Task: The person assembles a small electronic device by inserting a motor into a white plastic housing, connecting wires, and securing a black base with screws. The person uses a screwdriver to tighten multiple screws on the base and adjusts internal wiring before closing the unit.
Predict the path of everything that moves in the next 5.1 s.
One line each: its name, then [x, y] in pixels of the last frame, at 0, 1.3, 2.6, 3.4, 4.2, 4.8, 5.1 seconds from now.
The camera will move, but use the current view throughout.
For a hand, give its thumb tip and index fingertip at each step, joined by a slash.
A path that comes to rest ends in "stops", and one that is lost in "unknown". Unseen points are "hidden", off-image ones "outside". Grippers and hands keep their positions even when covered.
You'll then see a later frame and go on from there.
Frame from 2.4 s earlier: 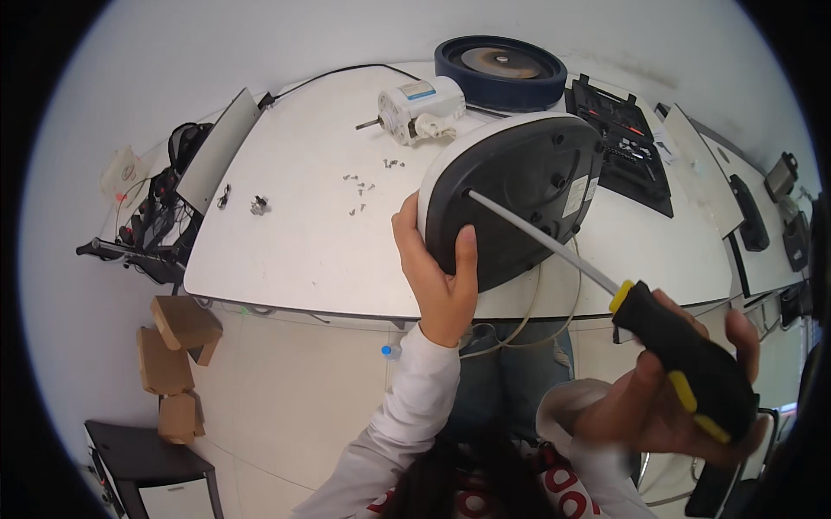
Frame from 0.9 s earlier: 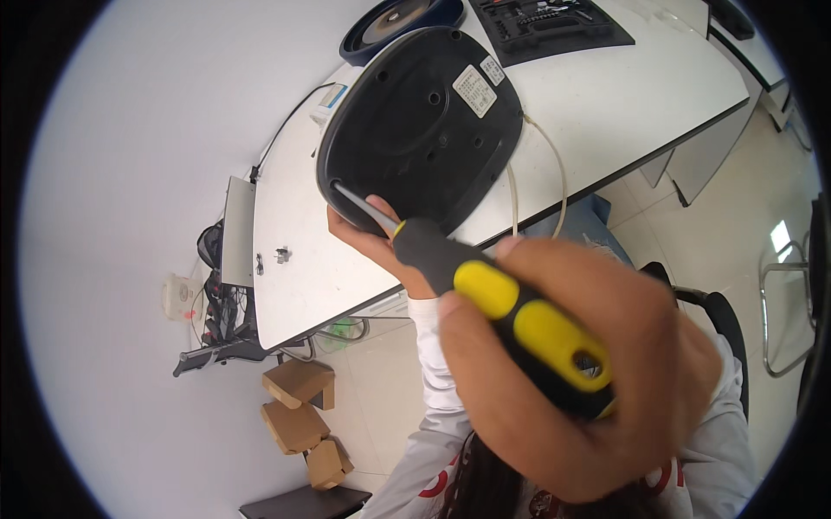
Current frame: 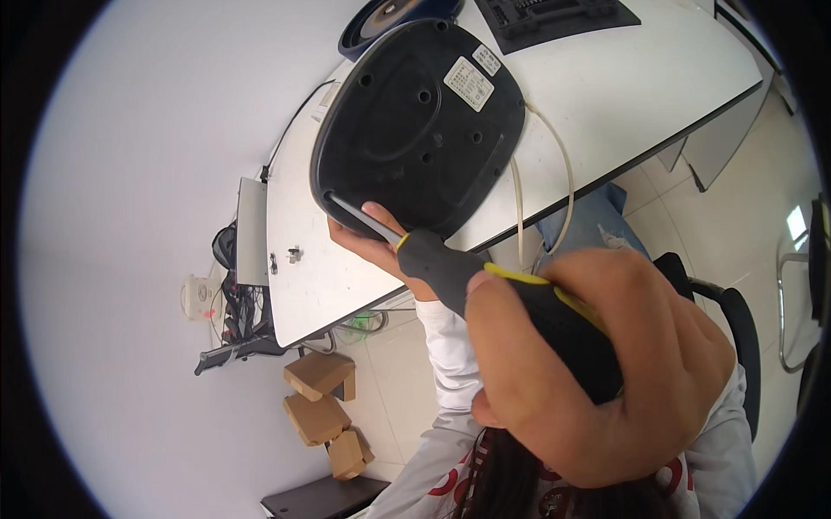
black and yellow screwdriver: [428, 259] [433, 229] [430, 260] [420, 239] [428, 242] [453, 233] [441, 247]
left hand: [377, 210]/[341, 215] [374, 198]/[318, 194] [391, 194]/[324, 193] [393, 191]/[325, 190] [399, 192]/[327, 193] stops
right hand: [473, 367]/[469, 337] [524, 316]/[515, 250] [514, 348]/[497, 295] [541, 328]/[486, 290] [546, 332]/[478, 302] [524, 346]/[557, 208] [554, 327]/[499, 312]

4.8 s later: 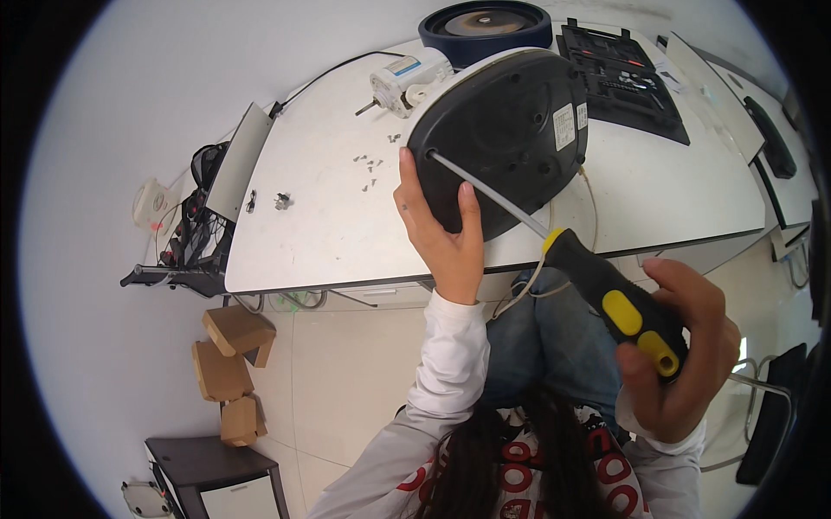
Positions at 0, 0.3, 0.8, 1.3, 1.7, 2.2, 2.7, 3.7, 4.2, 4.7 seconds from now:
black and yellow screwdriver: [565, 250] [555, 258] [552, 261] [560, 258] [547, 265] [553, 252] [558, 252] [548, 264] [657, 351] [728, 274]
left hand: [465, 186]/[402, 152] [464, 187]/[400, 152] [466, 187]/[401, 152] [468, 186]/[402, 151] [465, 187]/[399, 155] [466, 187]/[403, 152] [469, 187]/[405, 151] [469, 190]/[409, 151] [473, 187]/[408, 151] [342, 167]/[337, 157]
right hand: [592, 361]/[656, 266] [601, 354]/[640, 323] [580, 377]/[685, 310] [600, 360]/[667, 299] [592, 361]/[630, 317] [586, 349]/[643, 291] [586, 357]/[643, 280] [573, 381]/[660, 338] [669, 496]/[774, 420] [789, 307]/[765, 296]

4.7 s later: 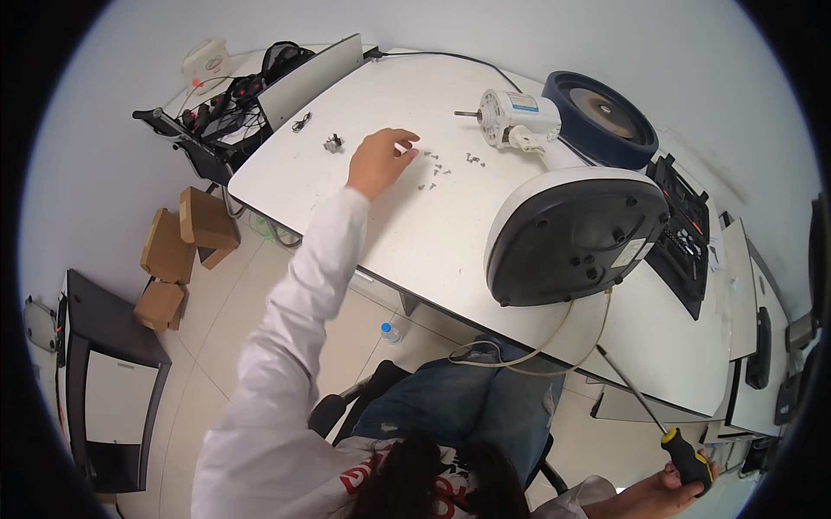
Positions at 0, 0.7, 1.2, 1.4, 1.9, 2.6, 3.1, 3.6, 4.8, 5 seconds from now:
black and yellow screwdriver: [670, 439] [667, 425] [655, 420] [651, 417] [647, 419] [657, 414] [647, 410] [643, 414] [668, 408] [663, 382]
small silver screw: hidden hidden [546, 248] [559, 267] [579, 285] [575, 279] [565, 255] [568, 254] [595, 221] [603, 208]
left hand: [413, 152]/[414, 140] [394, 133]/[403, 131] [530, 255]/[543, 232] [542, 270]/[556, 254] [578, 283]/[564, 272] [585, 281]/[564, 274] [561, 257]/[560, 250] [575, 257]/[562, 251] [593, 297]/[592, 253] [595, 216]/[614, 177]
right hand: [703, 487]/[688, 470] [703, 462]/[715, 434] [691, 464]/[715, 417] [684, 464]/[708, 425] [682, 465]/[707, 430] [676, 467]/[705, 445] [679, 465]/[702, 442] [678, 474]/[692, 464] [686, 475]/[694, 472] [670, 455]/[692, 453]

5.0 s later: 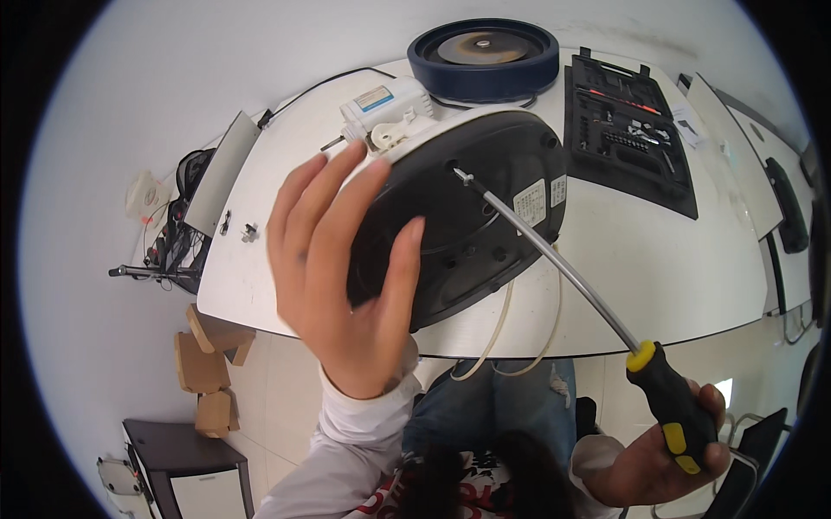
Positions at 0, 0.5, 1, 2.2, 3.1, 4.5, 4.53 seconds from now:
black and yellow screwdriver: [644, 361] [601, 348] [589, 345] [625, 328] [599, 332] [598, 315] [602, 310]
left hand: [402, 219]/[372, 168] [411, 193]/[399, 151] [404, 191]/[394, 148] [399, 188]/[384, 147] [430, 188]/[416, 144] [417, 187]/[392, 147] [420, 187]/[393, 148]
right hand: [671, 461]/[703, 456] [612, 458]/[697, 441] outside/[696, 496] [634, 453]/[710, 395] [616, 459]/[689, 412] [625, 431]/[675, 360] [634, 425]/[678, 363]

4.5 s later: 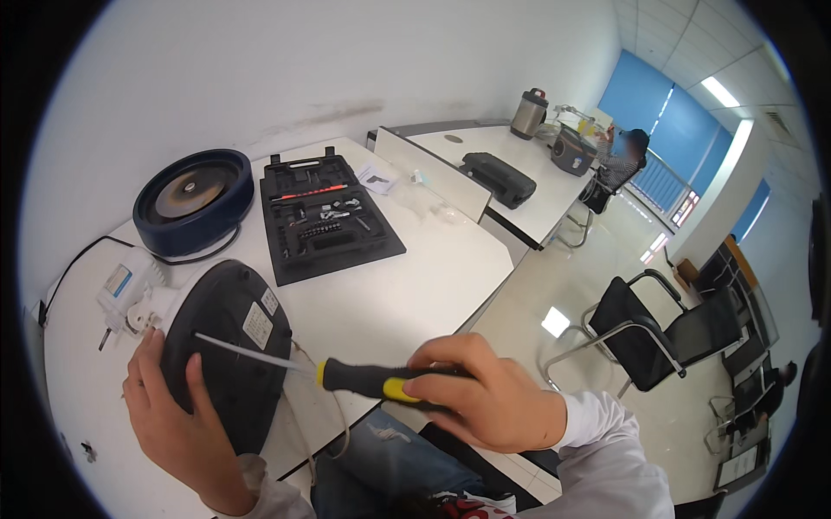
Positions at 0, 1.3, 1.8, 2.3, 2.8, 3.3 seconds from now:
black and yellow screwdriver: [332, 375] [333, 358] [325, 376] [329, 354] [332, 370] [332, 350]
right hand: [427, 417]/[404, 369] [433, 382]/[402, 341] [410, 398]/[400, 374] [427, 377]/[404, 347] [421, 358]/[394, 369] [411, 388]/[400, 342]

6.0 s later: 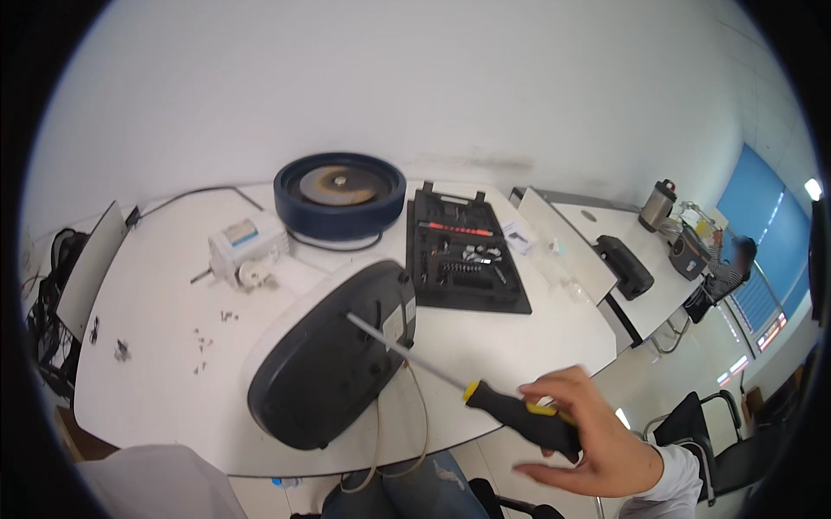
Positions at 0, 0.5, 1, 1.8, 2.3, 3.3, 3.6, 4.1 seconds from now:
black and yellow screwdriver: [478, 394] [486, 382] [472, 381] [623, 348] [501, 432] [399, 479] [399, 483] [409, 501]
small silver screw: hidden hidden hidden [199, 367] [158, 384] [205, 428] [206, 427] hidden
right hand: [515, 469]/[523, 387] [525, 439]/[538, 385] [526, 428]/[512, 375] [639, 413]/[609, 373] [506, 481]/[528, 426] [440, 500]/[436, 493] [437, 501]/[435, 500] [466, 508]/outside

